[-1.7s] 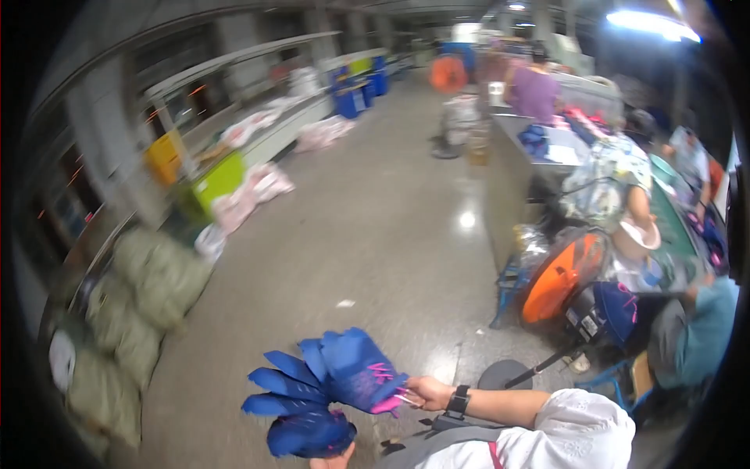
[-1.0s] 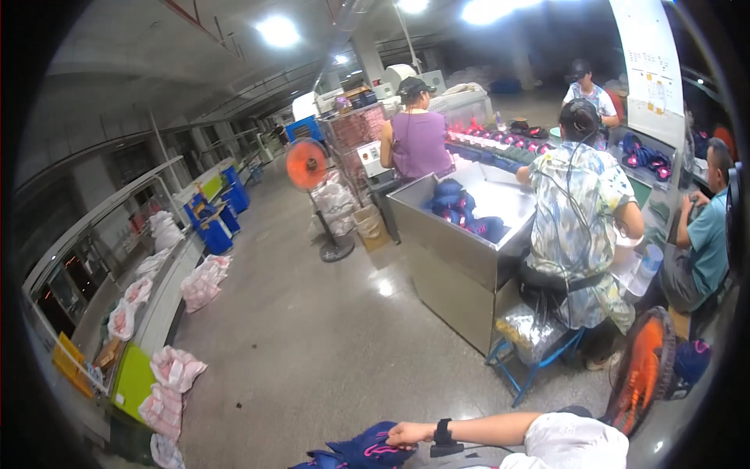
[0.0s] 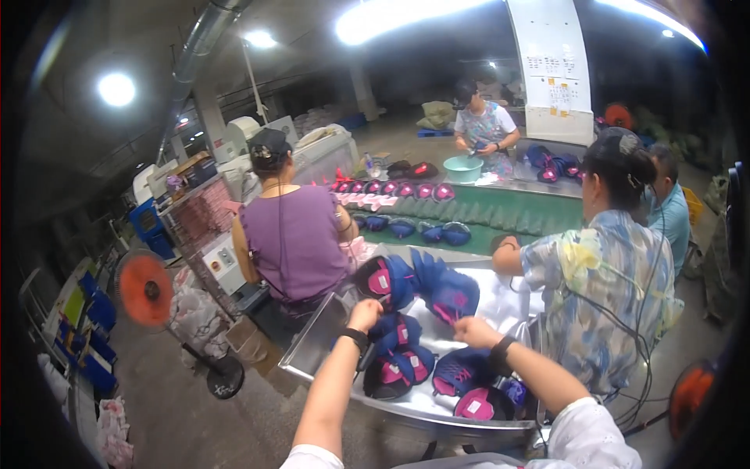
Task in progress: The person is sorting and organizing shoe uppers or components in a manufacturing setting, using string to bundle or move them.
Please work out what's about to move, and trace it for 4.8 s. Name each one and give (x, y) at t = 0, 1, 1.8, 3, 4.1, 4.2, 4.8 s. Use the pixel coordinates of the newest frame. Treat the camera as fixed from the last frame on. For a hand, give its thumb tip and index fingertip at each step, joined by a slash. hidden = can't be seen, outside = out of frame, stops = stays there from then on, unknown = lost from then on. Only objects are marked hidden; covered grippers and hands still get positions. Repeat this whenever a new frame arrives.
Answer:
bundle of blue and pink shoe uppers: (420, 285) (475, 340) hidden hidden hidden hidden hidden
white string: (451, 322) outside hidden hidden (728, 265) (727, 265) (709, 229)

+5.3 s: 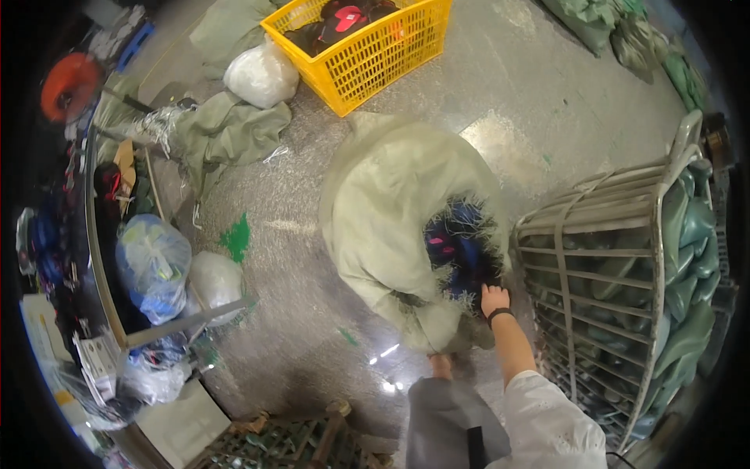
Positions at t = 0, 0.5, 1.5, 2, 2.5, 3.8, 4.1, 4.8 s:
stack of blue and pink shoe uppers: (454, 234) (504, 239) hidden (54, 298) (95, 369) (87, 344) (89, 349) (87, 354)
bundle of blue and pink shoe uppers: (471, 267) (570, 238) hidden hidden (63, 283) (40, 276) stops
white string: outside outside (160, 391) (108, 329) hidden hidden (92, 339) (106, 390)
white string: hidden hidden hidden (74, 299) (97, 301) stops
left hand: outside outside/(317, 466) (113, 332)/(123, 317) (101, 310)/(104, 313) (100, 297)/(107, 287) (86, 304)/(93, 315) (88, 323)/(93, 338) (104, 363)/(95, 372)
right hand: (485, 300)/(485, 291) (529, 283)/(527, 279) unknown

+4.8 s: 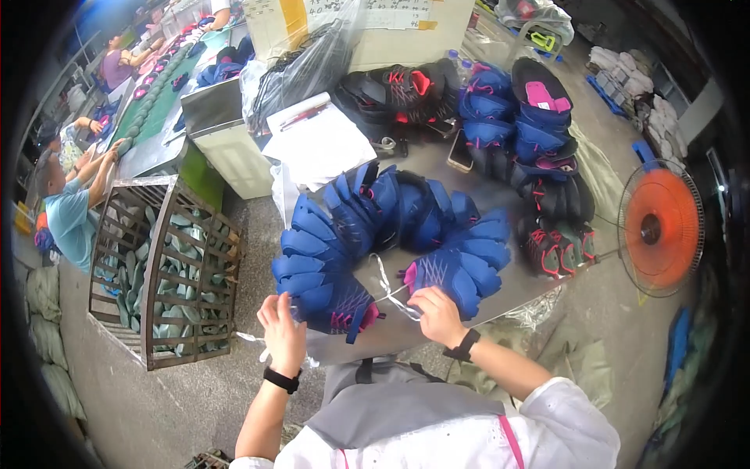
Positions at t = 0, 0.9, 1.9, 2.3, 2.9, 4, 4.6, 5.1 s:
stack of blue and pink shoe uppers: (325, 249) (325, 249) (325, 249) (325, 249) (325, 249) (336, 260) (329, 263) (326, 272)
bundle of blue and pink shoe uppers: (455, 240) (455, 240) (455, 240) (455, 240) (455, 240) (455, 240) (471, 192) (453, 200)
white string: (267, 346) (321, 322) (323, 325) (363, 349) (377, 346) hidden hidden (352, 210)
white string: (390, 293) (436, 285) (426, 333) (401, 326) (445, 290) (422, 295) stops
left hand: (303, 326)/(292, 298) (384, 304)/(381, 302) (380, 352)/(378, 347) (429, 359)/(430, 352) (437, 353)/(448, 338) (364, 209)/(363, 188) (352, 222)/(347, 212) (354, 221)/(350, 214)
right hand: (424, 307)/(413, 300) (518, 249)/(511, 257) (476, 293)/(475, 289) (466, 294)/(472, 269) (451, 295)/(453, 294) (432, 246)/(426, 231) (409, 189)/(408, 184) (491, 141)/(493, 144)

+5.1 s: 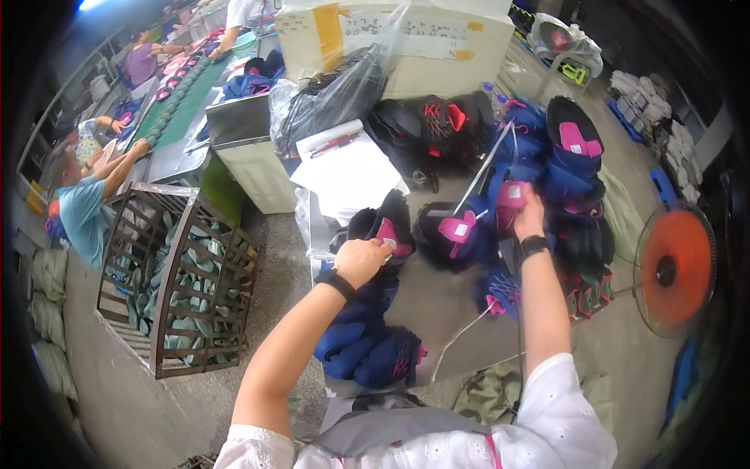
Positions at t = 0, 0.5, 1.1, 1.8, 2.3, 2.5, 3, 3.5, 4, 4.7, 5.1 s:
stack of blue and pink shoe uppers: (355, 311) (357, 319) (344, 318) (182, 250) (193, 159) (190, 100) (235, 64) (261, 81) (253, 76) stops
bundle of blue and pink shoe uppers: (483, 240) (510, 233) (510, 233) (510, 233) (510, 233) (510, 233) (510, 233) (510, 233) (510, 233) (498, 234) (490, 245)
white string: (384, 249) (330, 284) hidden hidden hidden hidden hidden hidden hidden (429, 151) hidden
white string: (459, 334) (459, 334) (459, 334) (459, 334) (459, 334) (459, 334) (459, 334) (459, 334) (459, 334) (463, 317) (483, 339)
left hand: (385, 260)/(382, 252) (342, 289)/(326, 261) (359, 363)/(309, 332) (175, 291)/(200, 270) (174, 222)/(168, 184) (174, 155)/(167, 122) (226, 88)/(214, 75) (249, 98)/(246, 82) (294, 115)/(305, 110) (465, 173)/(466, 174) (493, 146)/(488, 155)
right hand: (525, 184)/(526, 185) (368, 271)/(376, 246) (373, 288)/(382, 273) (177, 253)/(194, 229) (197, 162)/(205, 137) (200, 88)/(211, 69) (248, 53)/(253, 47) (219, 100)/(217, 98) (415, 288)/(433, 281) (445, 324)/(441, 327) (538, 361)/(537, 354)

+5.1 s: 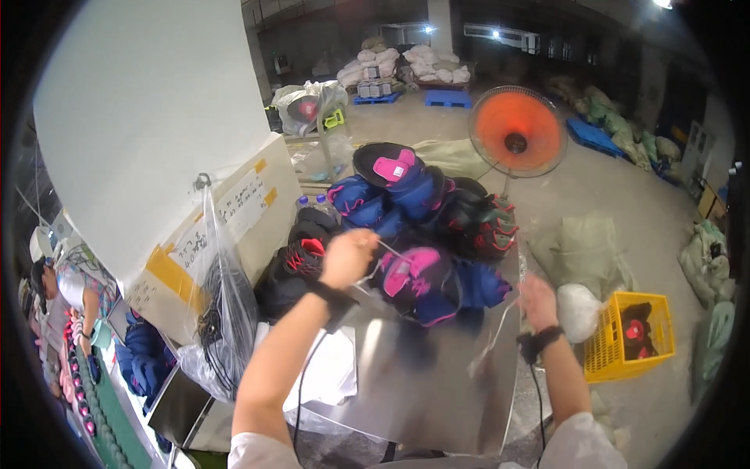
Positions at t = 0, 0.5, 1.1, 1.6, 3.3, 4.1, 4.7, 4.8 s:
bundle of blue and pink shoe uppers: (436, 285) (389, 461) hidden hidden hidden hidden hidden hidden
white string: (502, 319) outside hidden hidden hidden hidden hidden hidden
left hand: (370, 238)/(373, 247) (192, 466)/outside unknown
right hand: (535, 281)/(529, 280) (525, 295)/(530, 316) unknown

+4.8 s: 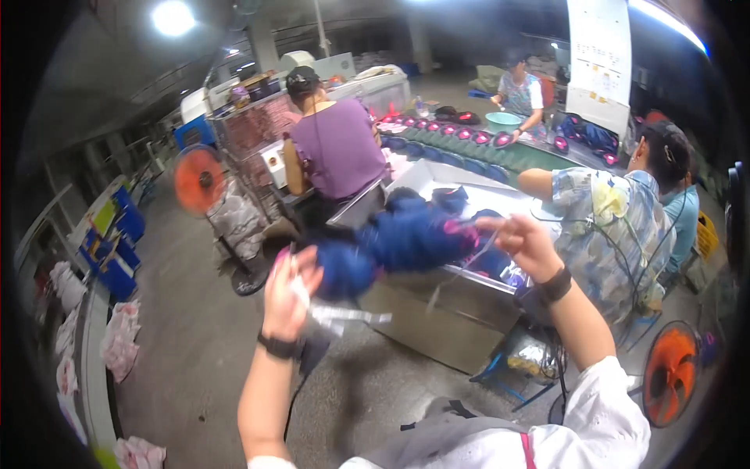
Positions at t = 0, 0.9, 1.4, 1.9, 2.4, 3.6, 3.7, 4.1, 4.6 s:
bundle of blue and pink shoe uppers: (389, 249) (466, 231) (466, 231) (466, 231) hidden hidden hidden hidden hidden
white string: (475, 252) (432, 247) (490, 437) hidden hidden hidden hidden hidden (719, 280)
left hand: (286, 268)/(300, 266) (432, 247)/(445, 233) (479, 424)/(482, 417) unknown
right hand: (506, 222)/(509, 240) (433, 254)/(437, 261) outside outside unknown

